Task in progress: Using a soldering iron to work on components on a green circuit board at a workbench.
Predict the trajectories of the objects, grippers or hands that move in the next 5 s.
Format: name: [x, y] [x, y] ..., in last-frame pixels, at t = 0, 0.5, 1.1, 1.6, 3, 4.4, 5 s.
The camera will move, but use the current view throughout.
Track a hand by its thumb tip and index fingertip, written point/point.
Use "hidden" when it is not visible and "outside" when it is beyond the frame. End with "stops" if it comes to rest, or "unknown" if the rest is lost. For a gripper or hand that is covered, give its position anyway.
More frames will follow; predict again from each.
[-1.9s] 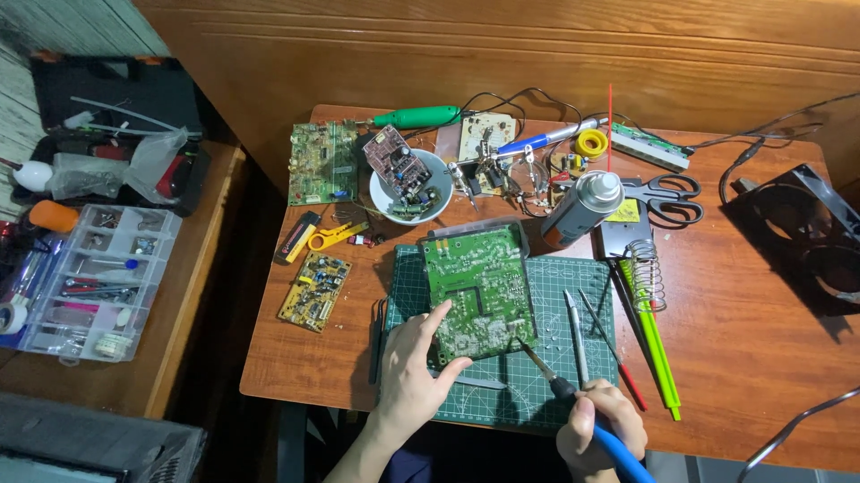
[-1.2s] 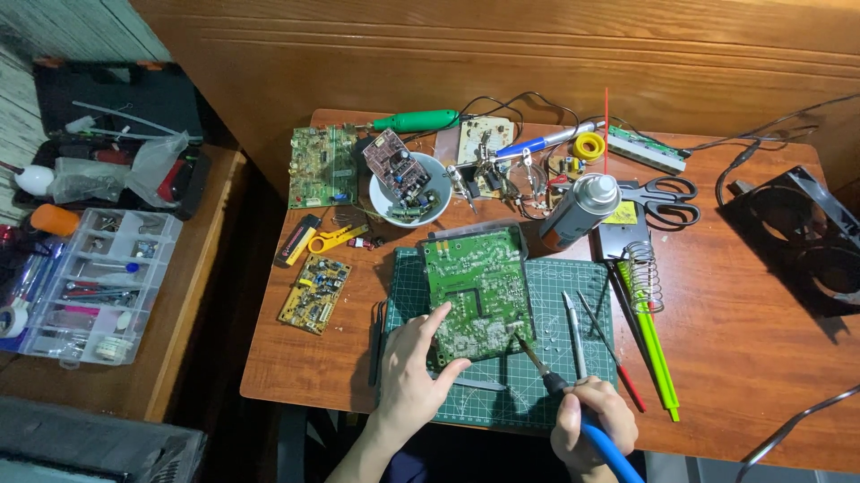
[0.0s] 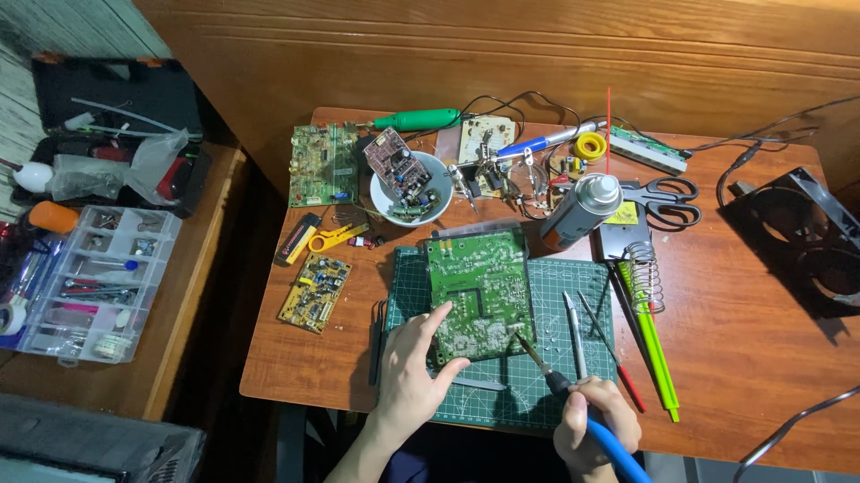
blue-handled soldering iron with black collar: [575, 405] [579, 407] [580, 404] [605, 403] [581, 413] stops
right hand: [577, 393]/[574, 392] [585, 398]/[580, 394] [585, 393]/[581, 390] [616, 395]/[602, 381] [578, 395]/[577, 402] [577, 392]/[578, 394] [577, 395]/[576, 393]

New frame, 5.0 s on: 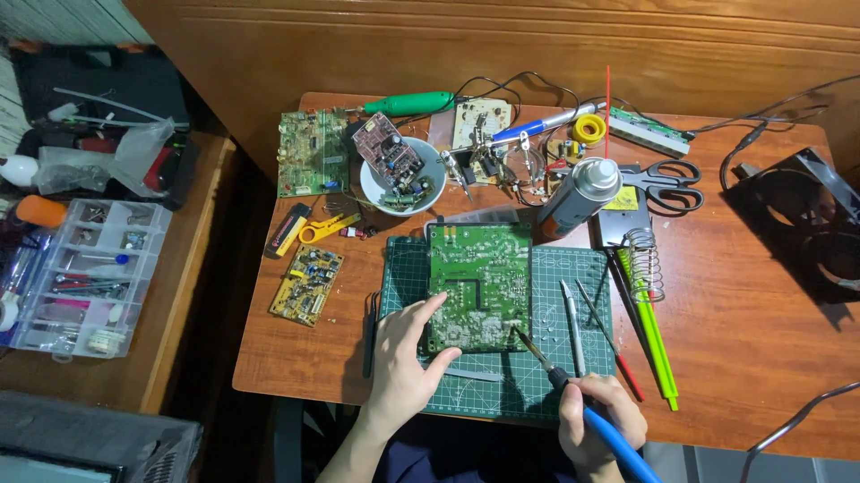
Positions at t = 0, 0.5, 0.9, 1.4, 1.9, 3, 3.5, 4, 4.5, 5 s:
right hand: [573, 386]/[572, 383] [573, 385]/[572, 384] [573, 383]/[572, 383] [574, 384]/[574, 382] [574, 381]/[573, 381] [582, 387]/[580, 380] [588, 376]/[584, 379] [582, 378]/[576, 386] [580, 381]/[576, 385] [566, 377]/[564, 380]

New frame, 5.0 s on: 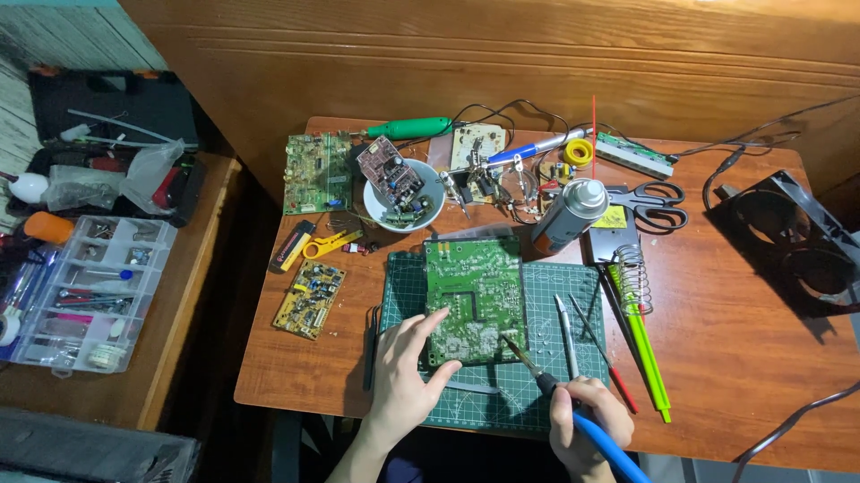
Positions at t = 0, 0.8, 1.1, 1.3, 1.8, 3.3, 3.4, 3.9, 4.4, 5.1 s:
right hand: [562, 388]/[559, 391] [577, 393]/[572, 398] [569, 392]/[564, 395] [573, 394]/[570, 397] [572, 394]/[570, 397] [575, 394]/[571, 396] stops

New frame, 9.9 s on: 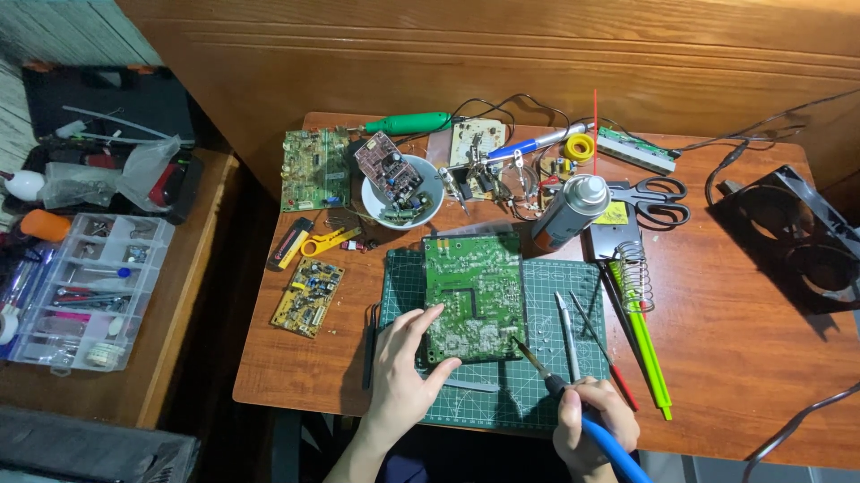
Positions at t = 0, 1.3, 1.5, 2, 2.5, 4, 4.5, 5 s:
right hand: [572, 391]/[567, 395] [580, 393]/[574, 397] [575, 388]/[570, 396] [589, 403]/[586, 400] [576, 399]/[574, 400] [585, 397]/[584, 402] [583, 395]/[580, 402] [573, 398]/[570, 404]

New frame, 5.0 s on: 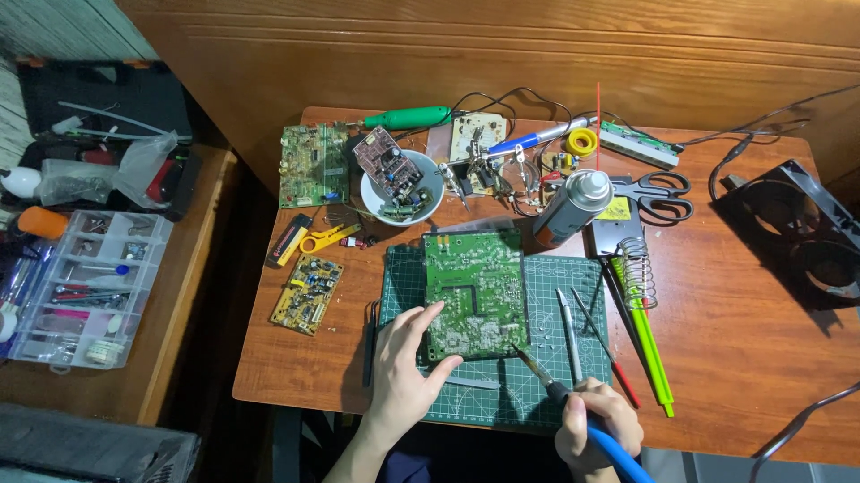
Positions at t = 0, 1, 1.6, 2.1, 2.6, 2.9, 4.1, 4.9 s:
blue-handled soldering iron with black collar: [575, 412] [575, 411] [572, 408] [573, 411] [588, 400] [588, 398] [574, 408] [577, 407]
right hand: [575, 395]/[572, 402] [577, 397]/[572, 403] [569, 396]/[568, 397] [574, 400]/[569, 400] [582, 398]/[584, 380] [564, 381]/[584, 374] [569, 391]/[576, 407] [577, 390]/[576, 407]

